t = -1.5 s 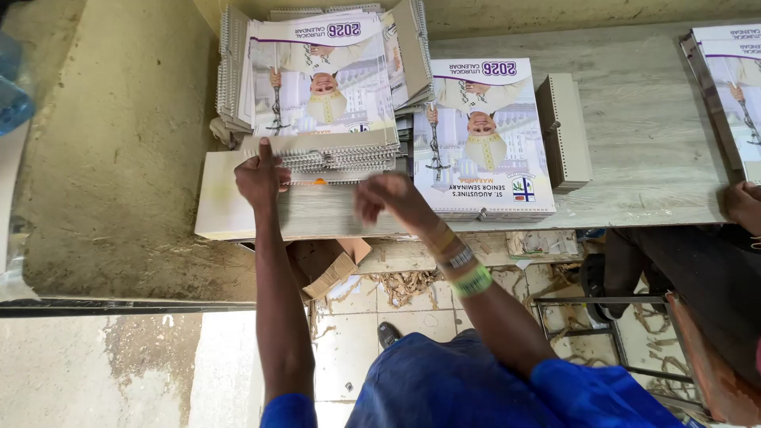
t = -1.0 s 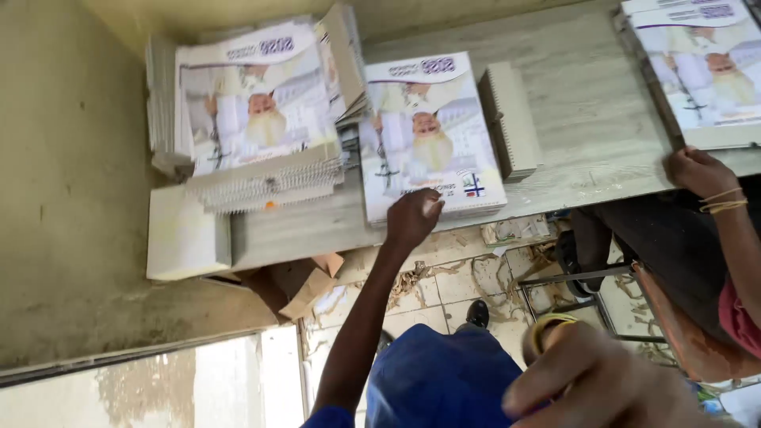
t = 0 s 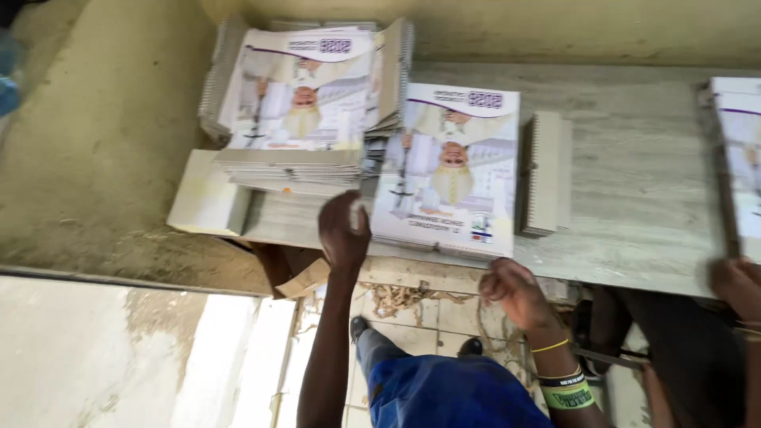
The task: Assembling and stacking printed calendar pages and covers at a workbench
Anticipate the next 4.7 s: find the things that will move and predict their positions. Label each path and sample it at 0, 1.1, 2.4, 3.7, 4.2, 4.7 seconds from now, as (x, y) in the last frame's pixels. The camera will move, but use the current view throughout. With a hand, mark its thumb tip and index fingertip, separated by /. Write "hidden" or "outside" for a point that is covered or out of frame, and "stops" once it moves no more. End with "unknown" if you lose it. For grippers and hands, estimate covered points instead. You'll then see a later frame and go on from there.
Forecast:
bundle of wire-bound calendars: (302, 100) (285, 86) (295, 92) (282, 150) (336, 65) (359, 66)
left hand: (360, 205)/(359, 194) (302, 141)/(287, 102) (307, 163)/(304, 136) (206, 193)/(220, 192) (191, 75)/(218, 61) (227, 25)/(245, 20)
right hand: (502, 270)/(491, 270) (331, 150)/(342, 124) (343, 112)/(357, 129) (347, 123)/(352, 115) (388, 119)/(395, 108) (367, 127)/(377, 125)

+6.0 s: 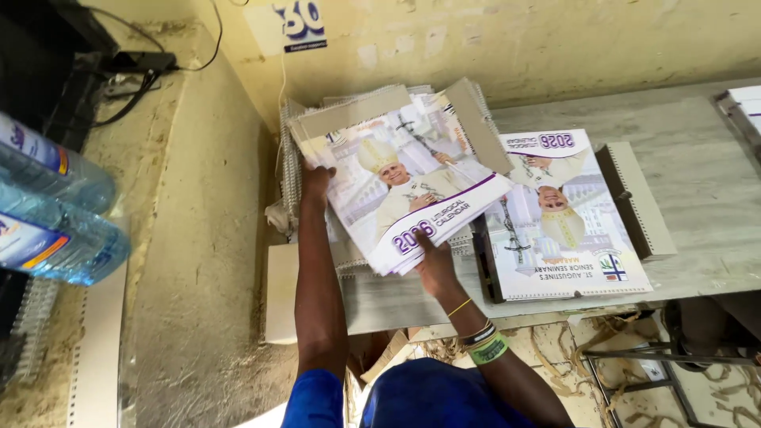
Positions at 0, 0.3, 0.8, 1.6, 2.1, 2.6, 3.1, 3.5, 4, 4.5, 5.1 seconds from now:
bundle of wire-bound calendars: (398, 178) (396, 183) (391, 173) (400, 180) (410, 158) (365, 149) (369, 142) (372, 141) (379, 142) (383, 147) (383, 147)
left hand: (338, 163)/(303, 154) (334, 159)/(306, 138) (337, 142)/(313, 128) (338, 139)/(315, 145) (333, 140)/(320, 135) (330, 187)/(305, 190) (342, 193)/(314, 208) (380, 200)/(391, 166) (469, 210)/(487, 179) (593, 294)/(590, 257) (580, 285)/(578, 279)
right hand: (417, 226)/(419, 224) (393, 249)/(392, 245) (376, 235)/(371, 237) (397, 234)/(397, 231) (456, 210)/(473, 217) (431, 142)/(438, 146) (438, 132)/(450, 128) (434, 149)/(455, 128) (477, 185)/(479, 160) (593, 216)/(581, 213) (682, 306)/(657, 289)

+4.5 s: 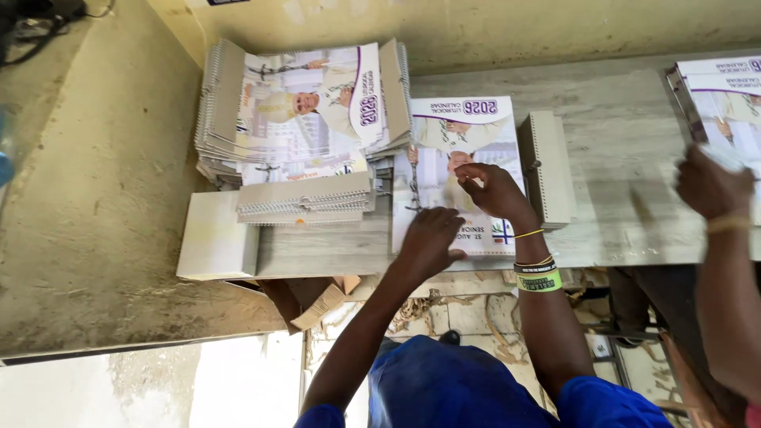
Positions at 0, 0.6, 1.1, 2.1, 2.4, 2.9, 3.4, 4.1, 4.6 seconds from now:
single calendar page set: (461, 172) (462, 180) (464, 185) (487, 230) (502, 230) (502, 175) (505, 164) (469, 202) (473, 204)
left hand: (463, 256)/(464, 221) (471, 252)/(470, 246) (481, 259)/(477, 245) (513, 298)/(511, 298) (457, 232)/(410, 220) (441, 190)/(440, 195) (430, 199)/(433, 212) (414, 262)/(417, 264) (419, 269)/(422, 274)
right hand: (463, 181)/(455, 178) (524, 269)/(511, 253) (538, 276)/(539, 255) (542, 220)/(539, 216) (569, 227)/(560, 215) (576, 199)/(566, 196) (555, 224)/(549, 233) (571, 194)/(565, 183) (554, 230)/(551, 200)

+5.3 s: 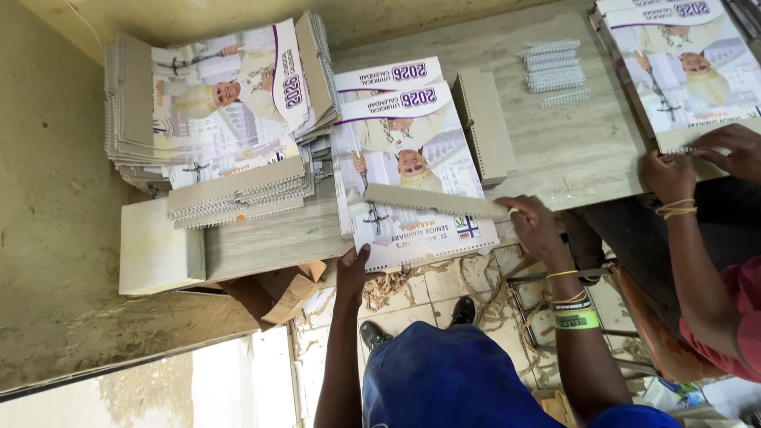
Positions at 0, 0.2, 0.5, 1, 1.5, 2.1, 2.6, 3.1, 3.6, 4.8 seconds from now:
punched grey cardboard strip: (435, 202) (432, 201) (434, 224) (428, 237) (429, 238) (424, 241) (425, 239) (428, 236) (432, 237) (433, 232)
white binding wire coil: (565, 97) (565, 97) (565, 97) (565, 97) (571, 91) (577, 85) (577, 100) (561, 113) hidden (390, 263)
left hand: (366, 243)/(373, 247) (366, 244)/(374, 245) (366, 242)/(374, 242) (366, 257)/(377, 257) (365, 261)/(373, 256) (359, 267)/(364, 261) (361, 265)/(368, 260) (364, 262)/(372, 257) (368, 262)/(376, 258) (382, 262)/(385, 255)
right hand: (513, 209)/(494, 196) (504, 205)/(500, 200) (508, 211)/(503, 203) (497, 219)/(492, 214) (521, 172)/(515, 166) (555, 105)/(560, 96) (574, 95)/(580, 83) (560, 119)/(571, 130) (547, 124)/(574, 124) (382, 265)/(391, 259)

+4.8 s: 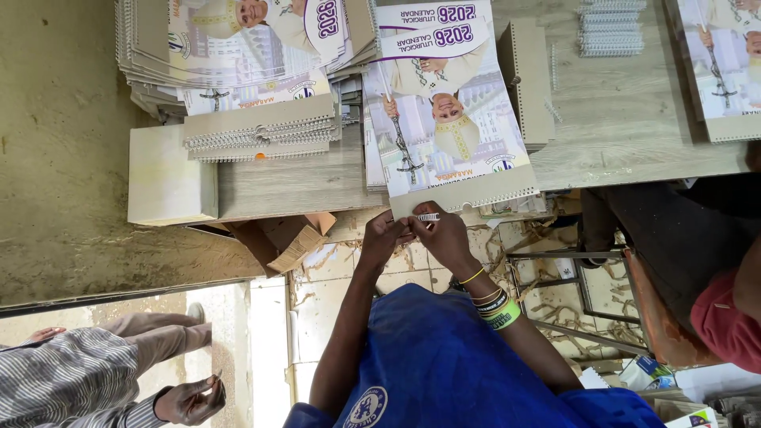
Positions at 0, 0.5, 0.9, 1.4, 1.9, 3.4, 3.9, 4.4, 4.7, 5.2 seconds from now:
single calendar page set: (448, 115) (448, 117) (442, 116) (441, 116) (445, 113) (448, 94) (446, 100) (458, 97) (450, 98) (450, 98)
punched grey cardboard strip: (464, 193) (464, 195) (462, 193) (461, 193) (463, 190) (458, 174) (454, 178) (465, 177) (459, 177) (459, 176)
white binding wire coil: (426, 218) (434, 214) (428, 215) (423, 215) (424, 209) (425, 185) (424, 192) (435, 191) stops
left hand: (406, 218)/(409, 212) (409, 217)/(410, 214) (408, 218)/(412, 214) (407, 215)/(411, 211) (410, 210)/(414, 206) (399, 193)/(401, 192) (396, 198)/(398, 196) (404, 196)/(405, 192) (400, 199)/(402, 194) (398, 196)/(400, 195)
right hand: (410, 221)/(418, 216) (393, 271)/(390, 279) (339, 277)/(337, 281) (333, 287)/(330, 287) (361, 279)/(359, 274) (560, 235)/(550, 246) (689, 183)/(686, 195) (476, 276)/(485, 279) (466, 278)/(481, 288) (460, 261)/(469, 274)

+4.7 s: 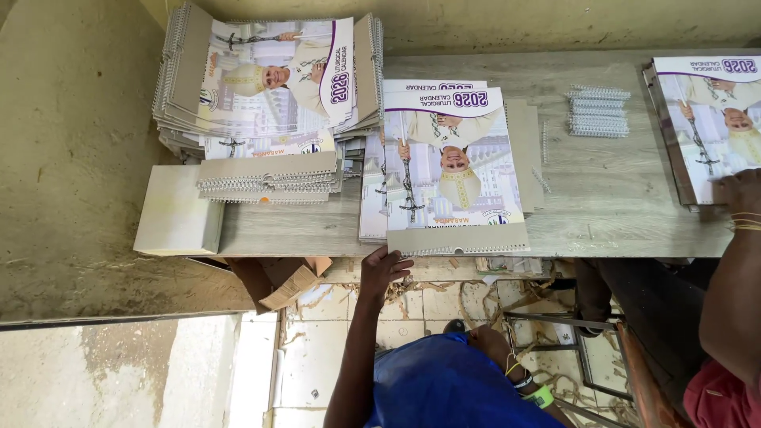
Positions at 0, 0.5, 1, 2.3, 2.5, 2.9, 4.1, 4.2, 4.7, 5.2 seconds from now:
single calendar page set: (452, 166) (452, 167) (452, 167) (449, 164) (447, 166) (443, 169) (441, 174) (440, 172) (448, 177) (473, 132)
punched grey cardboard strip: (457, 239) (456, 238) (459, 238) (455, 237) (448, 240) (437, 243) (440, 246) (439, 244) (448, 244) (468, 211)
white binding wire coil: (424, 252) (426, 252) (426, 252) (423, 251) (416, 254) (403, 257) (403, 255) (403, 254) (414, 257) (416, 226)
white binding wire coil: (541, 181) (541, 181) (541, 181) (541, 181) (536, 173) (506, 240) (479, 261) (479, 259) (485, 255) (517, 239)
left hand: (399, 254)/(402, 249) (398, 252)/(399, 251) (402, 253)/(402, 249) (423, 247)/(426, 255) (415, 245)/(418, 257) (433, 247)/(438, 258) (453, 258)/(451, 260) (454, 257)/(453, 259) (412, 252)/(422, 255) (396, 212)/(399, 225)
right hand: (461, 337)/(476, 350) (454, 321)/(463, 335) (426, 250)/(426, 257) (540, 172)/(544, 170) (531, 178)/(539, 182) (496, 241)/(496, 244) (500, 246)/(497, 259) (500, 244)/(496, 258) (506, 239)/(492, 259) (537, 222)/(511, 243)

